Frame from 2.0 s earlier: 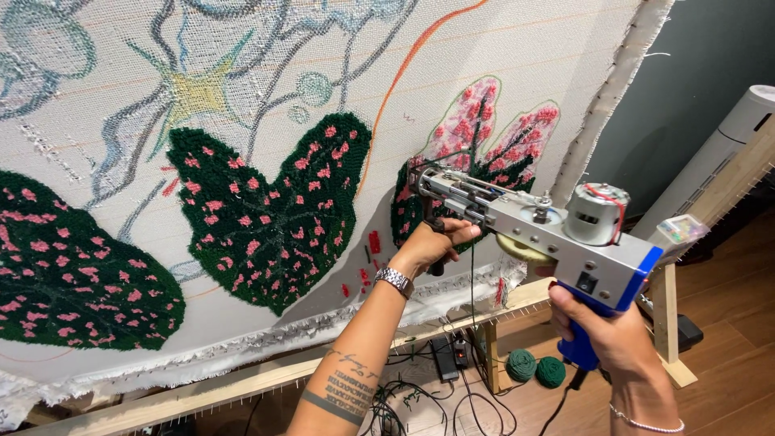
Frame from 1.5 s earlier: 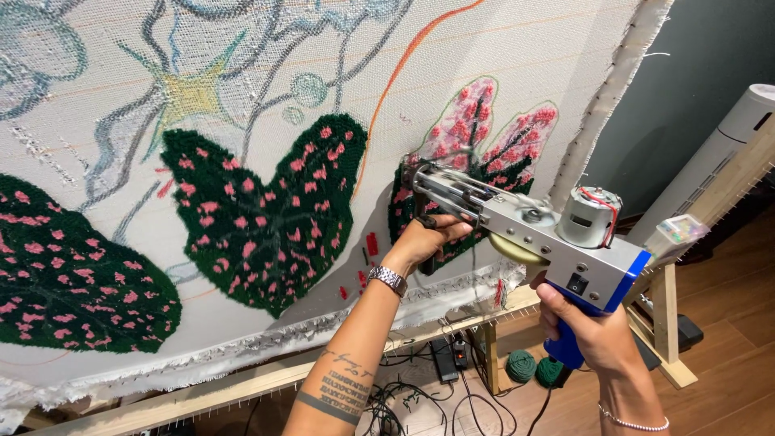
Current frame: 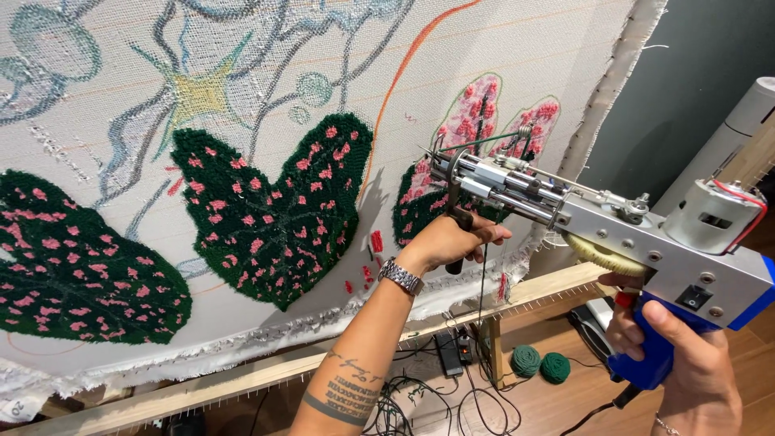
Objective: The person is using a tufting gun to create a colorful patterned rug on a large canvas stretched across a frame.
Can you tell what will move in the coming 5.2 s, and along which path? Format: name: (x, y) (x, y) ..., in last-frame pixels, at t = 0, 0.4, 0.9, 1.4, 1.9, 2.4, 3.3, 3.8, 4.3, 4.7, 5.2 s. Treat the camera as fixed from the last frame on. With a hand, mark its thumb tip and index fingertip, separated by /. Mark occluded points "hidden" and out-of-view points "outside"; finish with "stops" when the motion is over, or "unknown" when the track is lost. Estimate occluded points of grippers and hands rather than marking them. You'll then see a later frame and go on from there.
silver and blue tufting gun: (630, 248) (612, 250) (613, 248) (585, 244) (574, 238) (547, 246) (561, 243) (606, 246) (631, 247) (646, 257) (639, 264)
left hand: (495, 233)/(507, 235) (488, 242)/(501, 241) (484, 241)/(499, 246) (468, 254)/(476, 260) (479, 246)/(473, 253) (463, 220)/(466, 227) (468, 222)/(475, 214) (494, 226)/(506, 232) (494, 240)/(508, 238) (413, 169)/(435, 167) (401, 167)/(418, 167)
right hand: (645, 306)/(631, 282) (623, 308)/(615, 296) (626, 308)/(611, 294) (599, 302)/(590, 286) (582, 289)/(578, 275) (538, 289)/(537, 288) (553, 286)/(548, 279) (624, 306)/(619, 284) (650, 312)/(640, 277) (665, 328)/(651, 295) (662, 331)/(640, 292)

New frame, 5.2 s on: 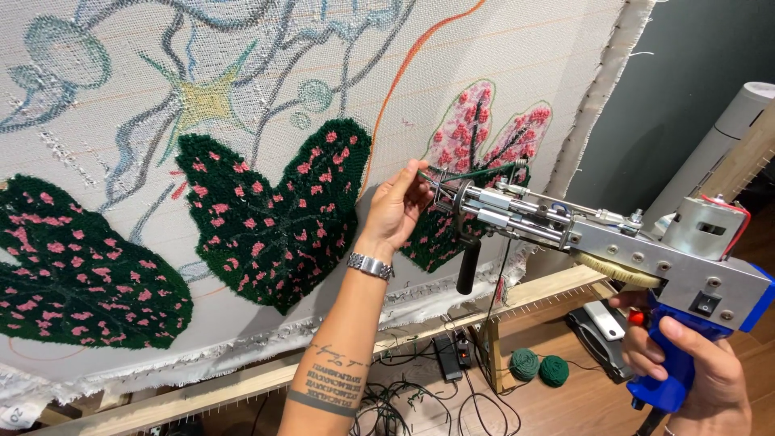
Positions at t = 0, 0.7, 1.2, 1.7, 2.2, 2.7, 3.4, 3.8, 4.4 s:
silver and blue tufting gun: (642, 257) (622, 246) (611, 245) (616, 247) (616, 245) (616, 248) (609, 258) (608, 255) (588, 242)
left hand: (408, 166)/(425, 166) (486, 246)/(499, 223) (488, 239)/(494, 238) (481, 240)/(493, 238) (477, 247)/(493, 241) (488, 262)/(496, 266) (495, 257)/(498, 256) (486, 255)/(497, 251) (484, 236)/(484, 249)
right hand: (665, 321)/(642, 284) (647, 311)/(609, 296) (617, 312)/(589, 300) (620, 312)/(593, 304) (626, 310)/(601, 295) (634, 315)/(618, 295) (617, 321)/(600, 297) (621, 320)/(608, 303) (600, 306)/(591, 280)

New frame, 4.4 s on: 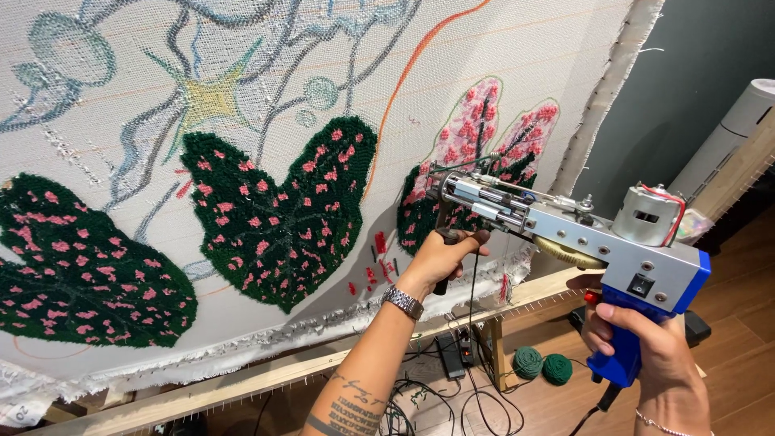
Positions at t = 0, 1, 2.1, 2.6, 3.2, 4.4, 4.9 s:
silver and blue tufting gun: (590, 242) (584, 234) (558, 239) (577, 237) (612, 255) stops
left hand: (484, 236)/(484, 249) (483, 230)/(480, 247) (460, 212)/(461, 210) (484, 220)/(487, 206) (508, 237)/(511, 232) (499, 256)/(503, 245) (493, 241)/(510, 243)
right hand: (602, 307)/(592, 281) (598, 297)/(593, 265) (548, 292)/(541, 280) (590, 304)/(579, 282) (631, 325)/(621, 300) (622, 327)/(608, 289) (622, 323)/(615, 296)

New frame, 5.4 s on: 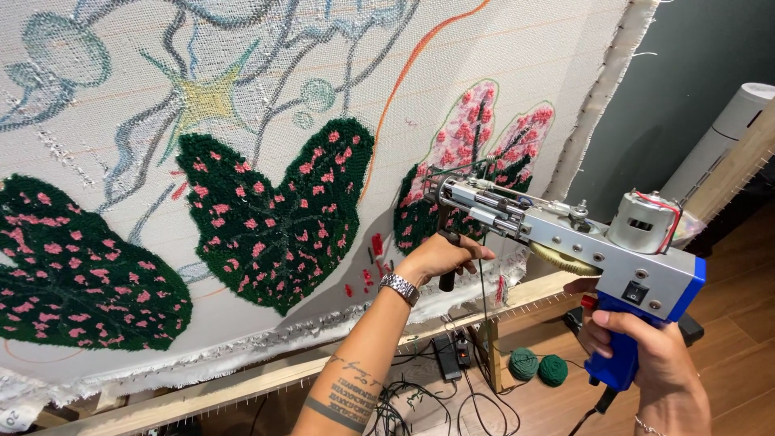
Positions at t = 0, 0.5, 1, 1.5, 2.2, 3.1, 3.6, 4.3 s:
silver and blue tufting gun: (586, 249) (578, 242) (551, 238) (546, 241) (563, 240) (621, 249) (477, 251) (421, 299)
left hand: (480, 252)/(489, 257) (481, 247)/(486, 251) (467, 217)/(470, 227) (459, 214)/(465, 221) (474, 217)/(477, 218) (492, 230)/(506, 228) (376, 280)/(390, 278) (336, 340)/(337, 341)
right hand: (600, 314)/(586, 297) (590, 305)/(575, 285) (549, 296)/(546, 285) (545, 296)/(535, 281) (573, 303)/(571, 291) (637, 321)/(622, 277) (576, 201)/(507, 200) (435, 175)/(439, 175)

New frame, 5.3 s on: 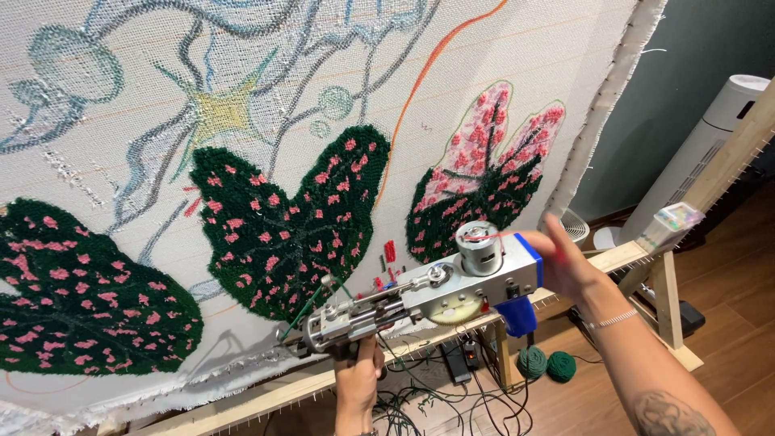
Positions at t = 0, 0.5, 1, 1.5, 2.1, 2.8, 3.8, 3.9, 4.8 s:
silver and blue tufting gun: (455, 294) (539, 278) (588, 284) (612, 289) (619, 293) (621, 294) (630, 287) (623, 286) (575, 271)
left hand: (374, 334)/(374, 325) (441, 306)/(449, 306) (472, 308)/(483, 302) (494, 310)/(480, 294) (419, 258)/(430, 240) (428, 252)/(438, 251) (483, 290)/(478, 252) (488, 279)/(487, 253) (476, 271)/(484, 269)
right hand: (550, 216)/(499, 237) (580, 321)/(564, 313) (622, 335)/(592, 326) (637, 341)/(605, 327) (648, 339)/(596, 329) (652, 342)/(596, 332) (658, 340)/(603, 325) (650, 338)/(601, 325) (593, 317)/(589, 312)

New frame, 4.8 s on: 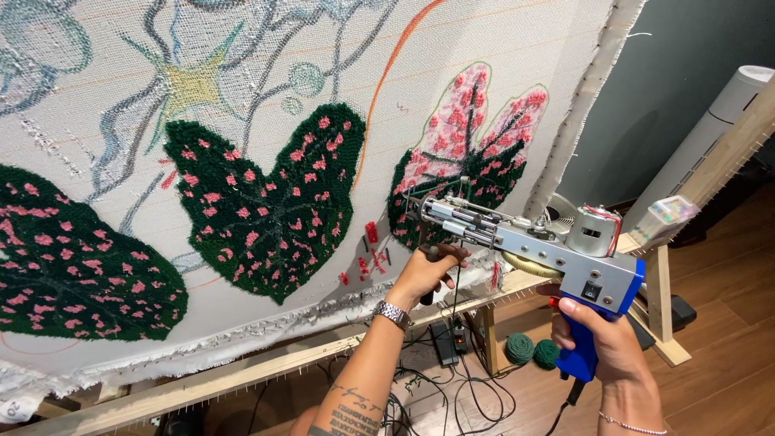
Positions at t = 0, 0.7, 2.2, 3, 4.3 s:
silver and blue tufting gun: (553, 258) (541, 254) (536, 261) (566, 267) (599, 270)
left hand: (456, 256)/(466, 255) (460, 245)/(460, 250) (453, 237)/(454, 226) (479, 260)/(486, 255) (488, 264)/(501, 264)
right hand: (566, 303)/(564, 299) (550, 295)/(545, 288) (535, 308)/(536, 309) (582, 326)/(573, 310) (618, 329)/(611, 309)

